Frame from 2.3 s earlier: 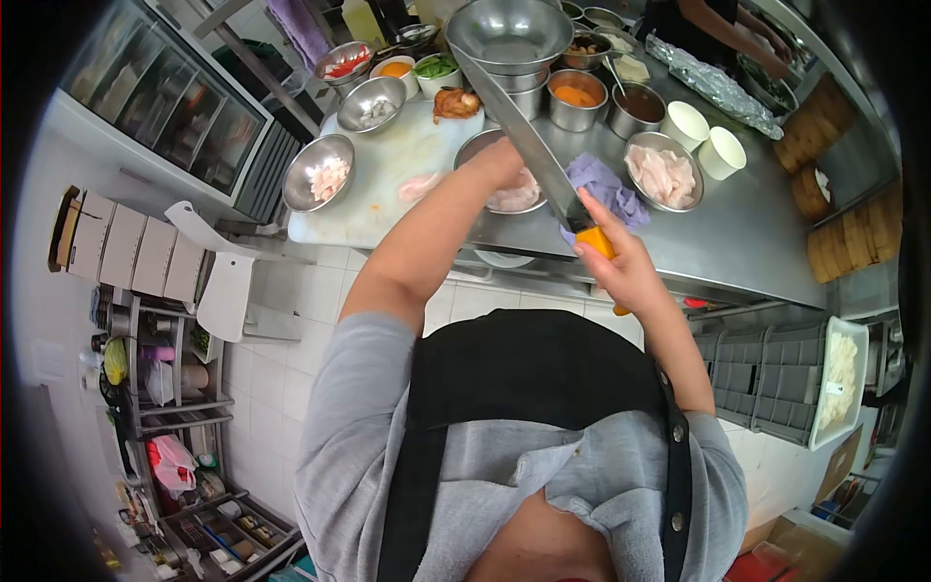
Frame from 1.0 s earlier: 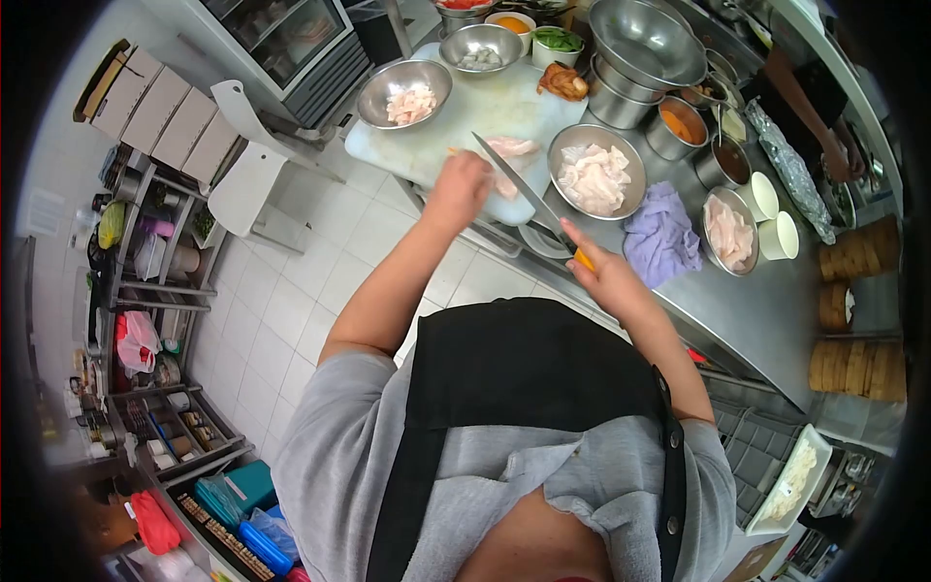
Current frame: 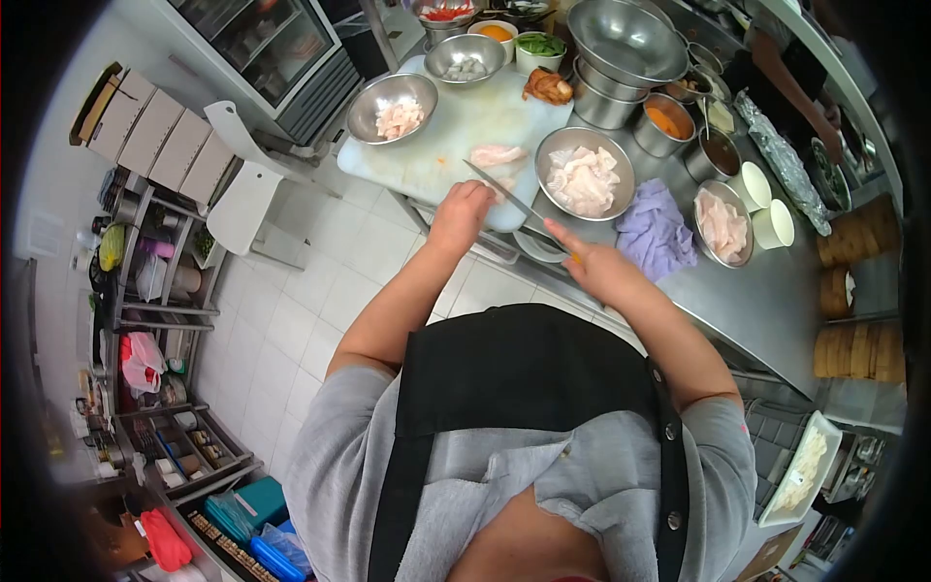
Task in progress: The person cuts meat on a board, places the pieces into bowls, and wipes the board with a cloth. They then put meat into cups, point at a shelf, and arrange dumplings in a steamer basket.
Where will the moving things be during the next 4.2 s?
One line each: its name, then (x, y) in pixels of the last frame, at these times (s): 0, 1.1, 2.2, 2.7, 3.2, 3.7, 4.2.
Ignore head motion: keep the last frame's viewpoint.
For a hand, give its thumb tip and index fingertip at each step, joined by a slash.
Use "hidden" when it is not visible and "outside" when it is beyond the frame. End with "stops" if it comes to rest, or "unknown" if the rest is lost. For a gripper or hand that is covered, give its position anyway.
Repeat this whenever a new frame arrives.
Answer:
long knife with orange handle: (532, 215) (571, 184) (525, 191) (529, 204) (526, 202) (520, 197) (516, 187)
pale raw meat slice: (498, 191) (506, 170) hidden hidden hidden hidden hidden
left hand: (491, 204)/(492, 195) (519, 183)/(515, 139) (503, 176)/(502, 155) (499, 175)/(492, 148) (496, 177)/(493, 153) (495, 174)/(489, 153) (487, 176)/(479, 149)
right hand: (570, 265)/(550, 220) (581, 254)/(592, 197) (538, 248)/(537, 202) (542, 263)/(544, 216) (541, 256)/(537, 210) (533, 250)/(528, 206) (534, 241)/(526, 192)

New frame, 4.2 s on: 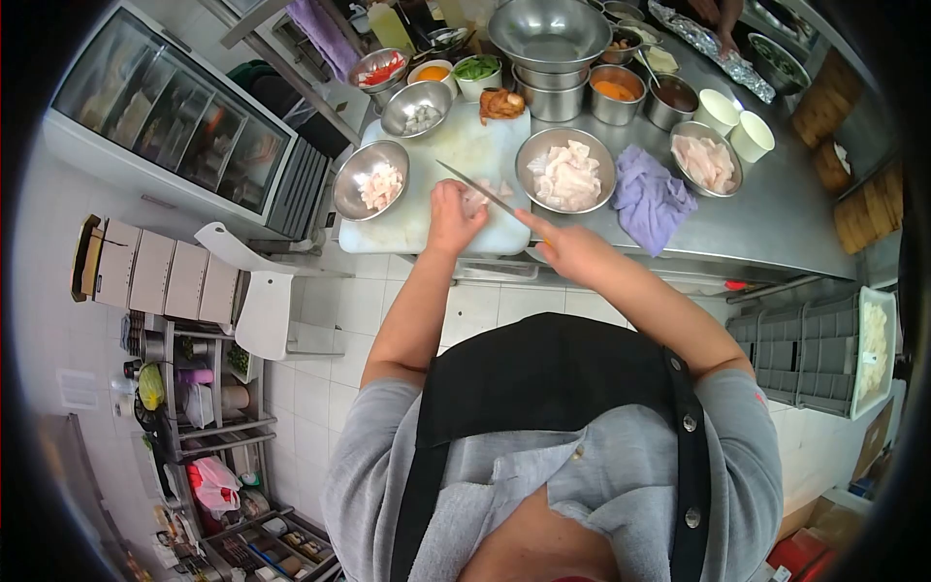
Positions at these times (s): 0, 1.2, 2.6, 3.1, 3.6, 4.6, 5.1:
long knife with orange handle: (509, 210) (499, 206) (481, 203) (499, 217) (476, 201) (490, 226) (495, 230)
left hand: (480, 208)/(462, 188) (481, 206)/(466, 190) (476, 212)/(466, 199) (468, 215)/(449, 195) (473, 215)/(465, 203) (467, 217)/(460, 206) (467, 218)/(455, 204)
right hand: (544, 251)/(519, 210) (529, 243)/(505, 206) (513, 239)/(490, 203) (530, 256)/(508, 217) (501, 239)/(481, 203) (512, 257)/(494, 219) (519, 263)/(502, 224)

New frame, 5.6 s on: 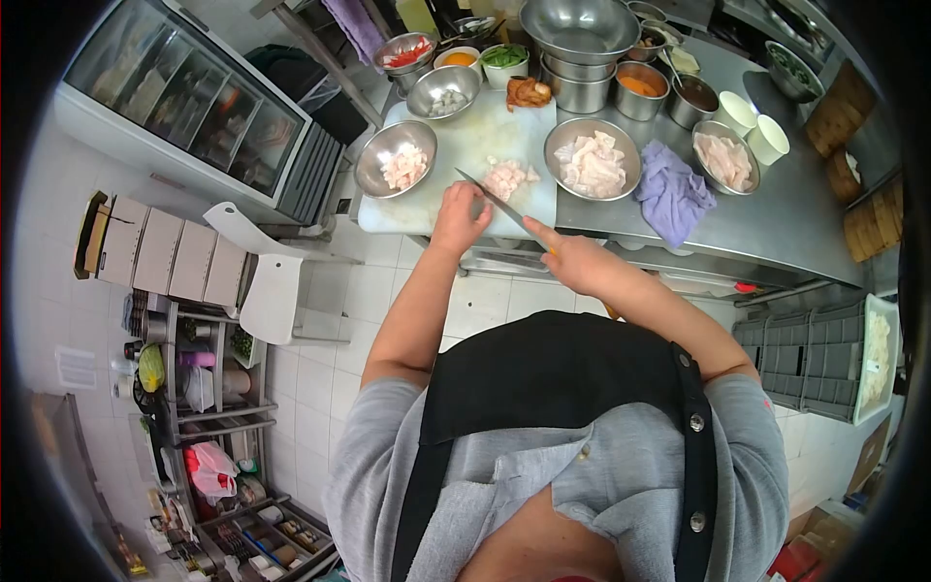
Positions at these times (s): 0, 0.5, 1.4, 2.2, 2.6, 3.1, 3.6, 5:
long knife with orange handle: (524, 223) (497, 197) (537, 187) (468, 183) (544, 142) (659, 115) (614, 137) (539, 193)
pale raw meat slice: (508, 178) (508, 178) (507, 164) (387, 121) (403, 166) stops
pale raw meat strip: hidden hidden hidden hidden hidden hidden (539, 167) (510, 187)
left hand: (486, 208)/(478, 194) (489, 202)/(483, 195) (519, 168)/(499, 150) (394, 118)/(388, 114) (436, 97)/(432, 92) (600, 166)/(599, 156) (537, 160)/(532, 163) (500, 187)/(499, 177)
right hand: (549, 258)/(529, 217) (524, 237)/(505, 197) (549, 228)/(545, 186) (502, 234)/(488, 178) (562, 196)/(560, 139) (675, 186)/(677, 134) (644, 199)/(632, 152) (565, 228)/(547, 188)

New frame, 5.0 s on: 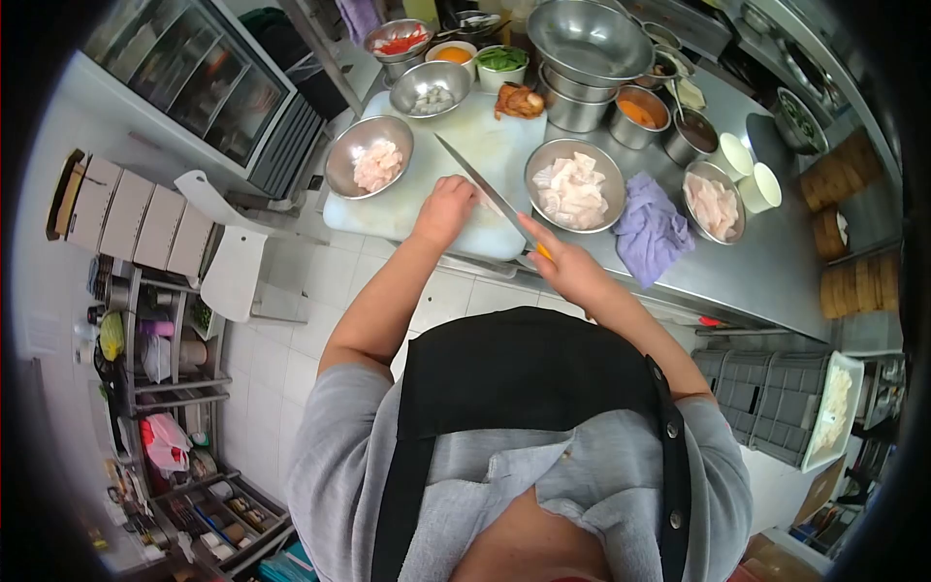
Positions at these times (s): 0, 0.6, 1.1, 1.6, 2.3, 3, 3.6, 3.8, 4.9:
long knife with orange handle: (512, 218) (586, 206) (630, 203) (624, 211) (516, 244) (475, 211) (546, 210) (619, 197) (569, 209)
pale raw meat strip: hidden hidden hidden (563, 172) (472, 213) (468, 212) (482, 202) hidden hidden
left hand: (473, 201)/(474, 191) (479, 194)/(487, 187) (543, 196)/(553, 194) (552, 183)/(553, 172) (465, 219)/(466, 211) (468, 222)/(469, 213) (480, 208)/(485, 183) (494, 192)/(489, 169) (471, 191)/(460, 188)
right hand: (534, 258)/(522, 214) (597, 269)/(597, 217) (628, 268)/(638, 216) (622, 274)/(633, 219) (543, 287)/(533, 243) (500, 255)/(484, 213) (562, 261)/(563, 210) (622, 260)/(635, 208) (586, 273)/(585, 222)

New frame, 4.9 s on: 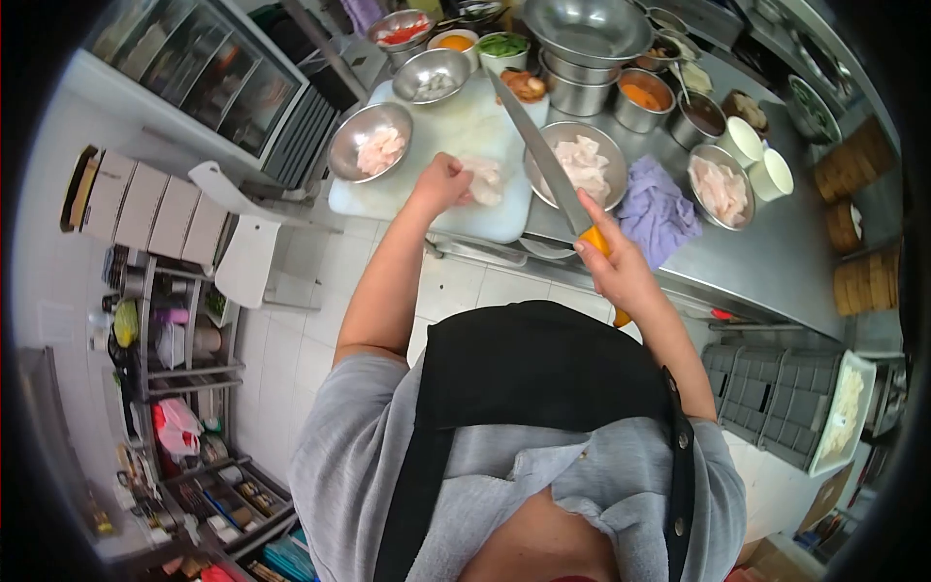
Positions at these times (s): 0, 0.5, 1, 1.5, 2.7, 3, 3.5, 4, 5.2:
long knife with orange handle: (560, 186) (508, 216) (484, 195) (537, 192) (504, 170) stops
pale raw meat strip: (484, 170) (484, 170) (484, 170) (483, 178) (460, 180) stops
purple cloth: (658, 210) (658, 210) (658, 210) (658, 210) (658, 210) (658, 210) (655, 204) (645, 223) (658, 198)
left hand: (469, 173)/(460, 171) (466, 199)/(466, 190) (466, 202)/(467, 194) (480, 200)/(484, 159) (452, 177)/(436, 155) (441, 171)/(433, 152) (644, 222)/(652, 188) (665, 227)/(653, 220) (759, 175)/(761, 162)
right hand: (580, 252)/(580, 200) (550, 262)/(531, 218) (519, 235)/(497, 198) (564, 253)/(562, 204) (526, 229)/(517, 187) (501, 213)/(493, 177) (640, 245)/(658, 220) (762, 243)/(756, 229) (766, 132)/(764, 120)

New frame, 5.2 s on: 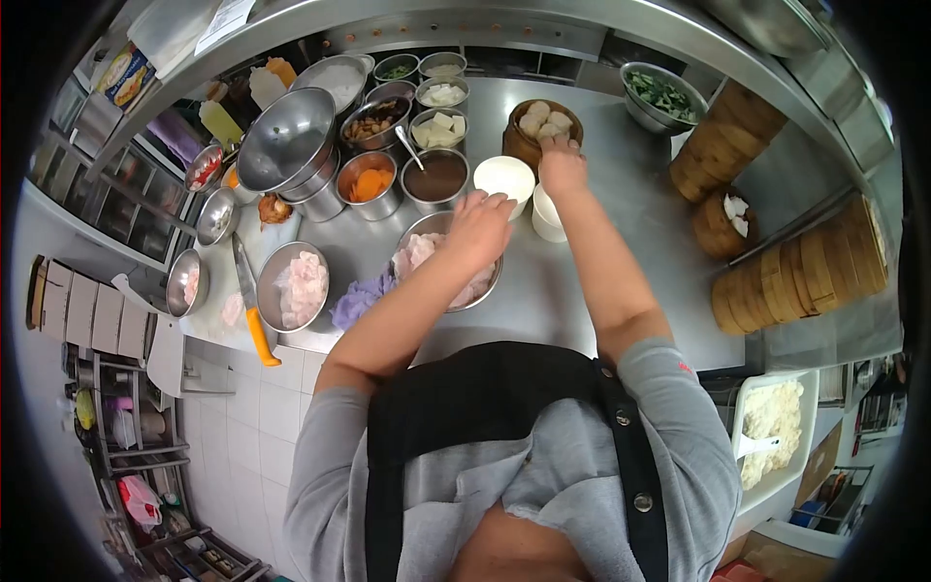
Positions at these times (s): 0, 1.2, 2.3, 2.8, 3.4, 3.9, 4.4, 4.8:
bamboo steamer basket: (544, 128) (562, 157) (602, 179) (631, 259) stops
bunch of pale dumplings: (544, 121) (562, 160) (566, 231) (566, 231) (566, 231) (566, 231) (566, 231) hidden
white paper cup: (550, 215) (550, 215) (577, 232) (564, 233) stops
thin translucent steamer liner: hidden hidden hidden hidden (572, 211) (570, 203) (270, 147) (291, 163)
left hand: (509, 225)/(513, 207) (509, 240)/(510, 225) (561, 229)/(564, 215) (546, 221)/(549, 207) (569, 192)/(567, 186) (566, 212)/(568, 194) (267, 131)/(254, 125) (487, 216)/(487, 201)
right hand: (547, 157)/(546, 142) (591, 152)/(591, 149) (618, 204)/(650, 184) (660, 253)/(661, 269) (612, 229)/(611, 224) (571, 207)/(577, 192) (579, 207)/(580, 199) (544, 197)/(547, 182)

